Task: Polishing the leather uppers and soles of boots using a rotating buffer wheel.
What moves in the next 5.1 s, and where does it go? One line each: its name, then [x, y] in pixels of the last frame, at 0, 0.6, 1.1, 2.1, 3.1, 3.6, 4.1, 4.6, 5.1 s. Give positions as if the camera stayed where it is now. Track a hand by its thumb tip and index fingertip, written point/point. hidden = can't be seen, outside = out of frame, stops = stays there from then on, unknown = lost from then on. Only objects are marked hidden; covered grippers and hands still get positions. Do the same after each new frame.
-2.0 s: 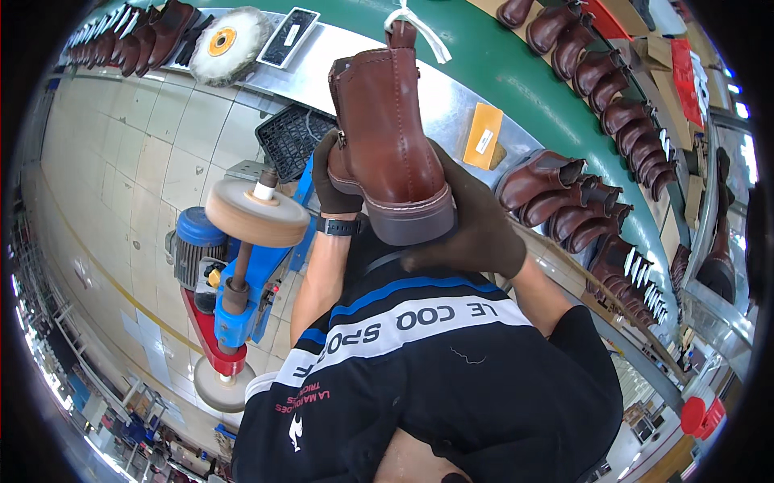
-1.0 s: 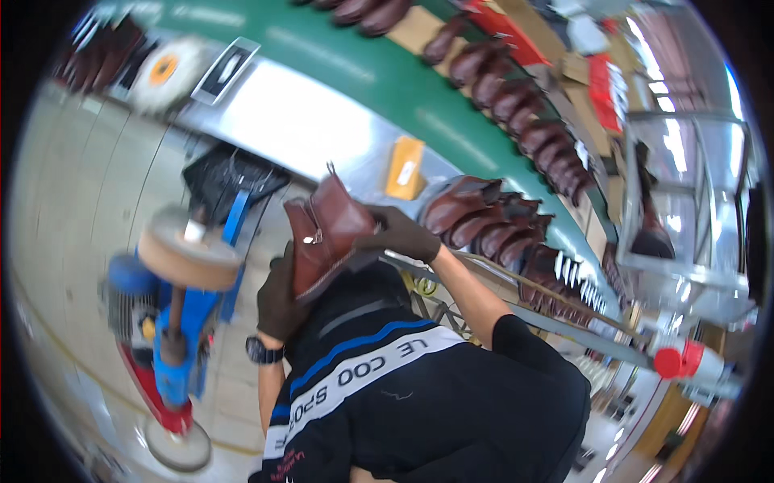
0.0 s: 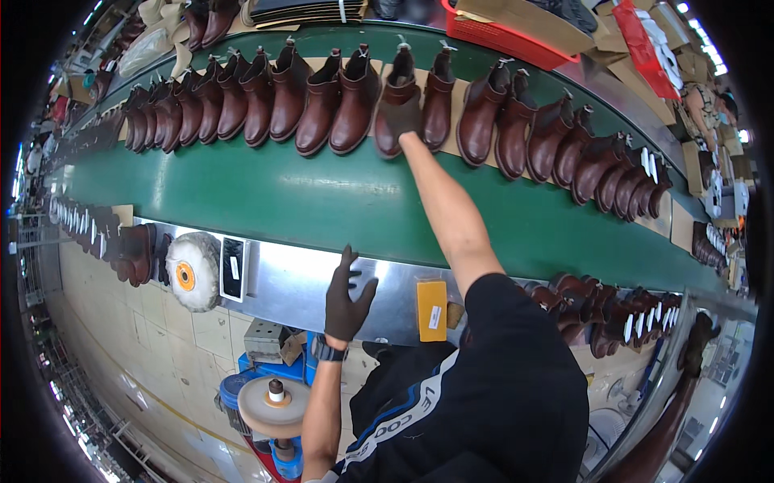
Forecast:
brown leather ankle boot: [354, 106] [347, 110] [359, 338] [347, 378] [346, 376] [342, 376] [352, 384] [342, 383] [340, 385]
left hand: [374, 285]/[348, 249] [348, 371]/[326, 354] [334, 383]/[334, 355] [313, 377]/[323, 354] [303, 382]/[321, 356] [307, 377]/[317, 354] [306, 389]/[325, 362] [308, 381]/[321, 359] [314, 377]/[324, 358]
right hand: [380, 101]/[411, 85] [332, 105]/[375, 98] [392, 362]/[375, 330] [340, 409]/[335, 395] [346, 397]/[344, 395] [334, 417]/[329, 400] [351, 403]/[348, 400] [349, 406]/[343, 401] [352, 418]/[338, 395]

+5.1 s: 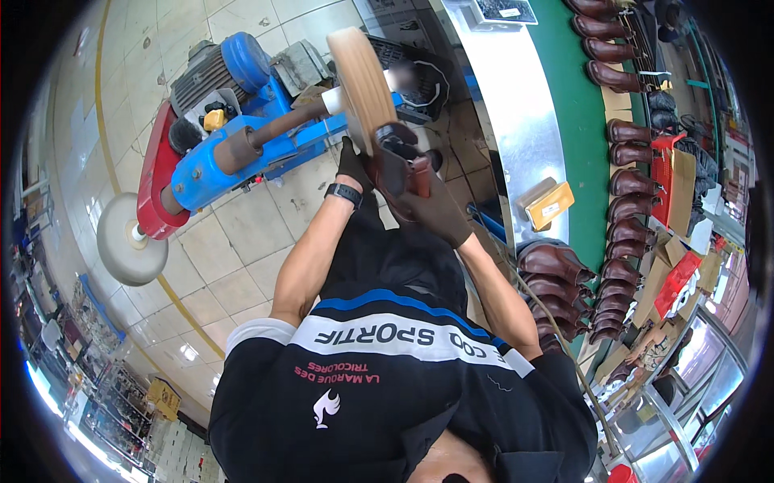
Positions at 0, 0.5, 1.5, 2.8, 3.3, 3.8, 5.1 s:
brown leather ankle boot: [399, 167] [371, 184] [350, 198] [414, 206] [426, 214] [428, 213] [400, 189]
left hand: [350, 133]/[387, 133] [374, 158]/[386, 150] [359, 175]/[383, 177] [392, 180]/[385, 174] [345, 133]/[393, 137] [353, 152]/[392, 157] [338, 167]/[343, 159]
right hand: [402, 205]/[409, 170] [385, 214]/[397, 165] [370, 209]/[367, 173] [423, 256]/[427, 245] [421, 258]/[425, 242] [441, 259]/[436, 245] [454, 181]/[419, 188]

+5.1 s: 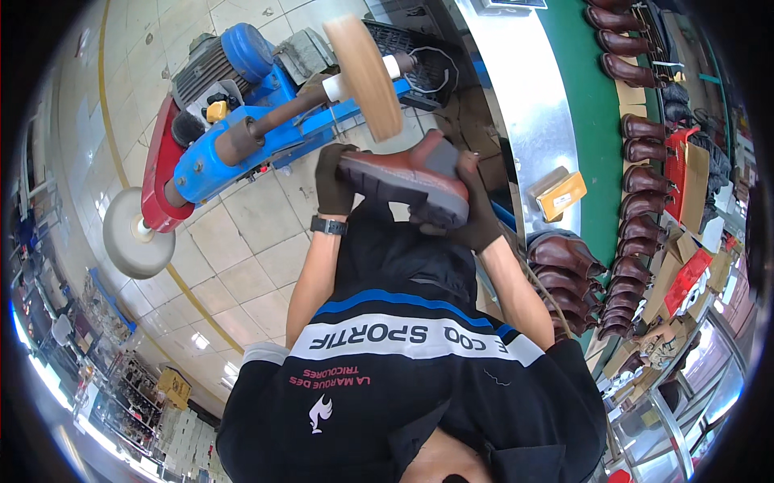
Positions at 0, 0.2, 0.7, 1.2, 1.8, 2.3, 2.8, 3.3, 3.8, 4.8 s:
brown leather ankle boot: [409, 179] [389, 165] [374, 160] [365, 164] [354, 168] [381, 189] [383, 184] [380, 176] [378, 180] [384, 190]
left hand: [345, 157]/[350, 149] [316, 136]/[327, 145] [297, 148]/[312, 152] [290, 163]/[304, 162] [280, 184]/[296, 179] [311, 215]/[326, 212] [368, 232]/[351, 184] [372, 229]/[357, 181] [384, 230]/[362, 191] [380, 141]/[363, 137]
right hand: [465, 171]/[428, 178] [449, 144]/[425, 149] [433, 126]/[416, 133] [419, 125]/[402, 135] [414, 106]/[377, 135] [392, 192]/[384, 185] [357, 198]/[362, 185] [350, 196]/[359, 181] [349, 209]/[363, 179] [370, 211]/[391, 167]

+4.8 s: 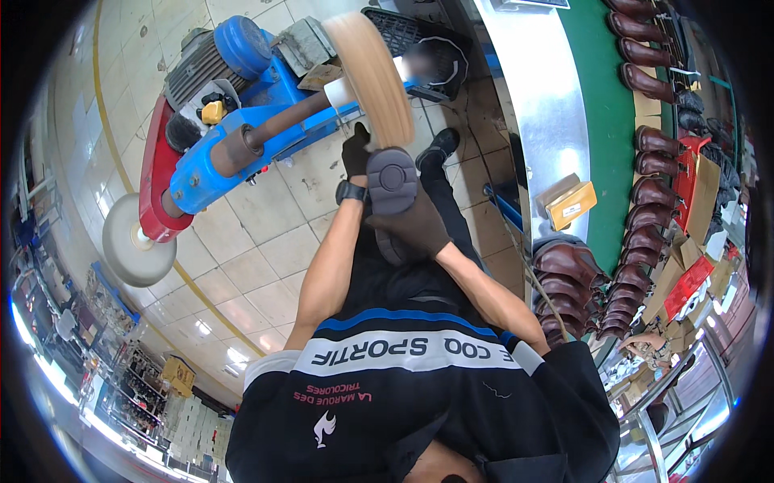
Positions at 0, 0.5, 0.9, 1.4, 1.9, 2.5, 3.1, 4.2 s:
brown leather ankle boot: [392, 193] [389, 193] [404, 192] [415, 180] [417, 183] [377, 180] [404, 168] [360, 161]
left hand: [389, 140]/[372, 134] [357, 112]/[383, 115] [371, 121]/[389, 114] [395, 136]/[407, 127] [376, 154]/[383, 142] [356, 151]/[361, 144] [365, 150]/[387, 148] [366, 167]/[383, 158]
right hand: [378, 220]/[400, 173] [384, 223]/[404, 171] [406, 227]/[422, 166] [457, 214]/[455, 172] [466, 191]/[461, 156] [429, 178]/[426, 145] [438, 164]/[436, 127] [326, 136]/[300, 95]

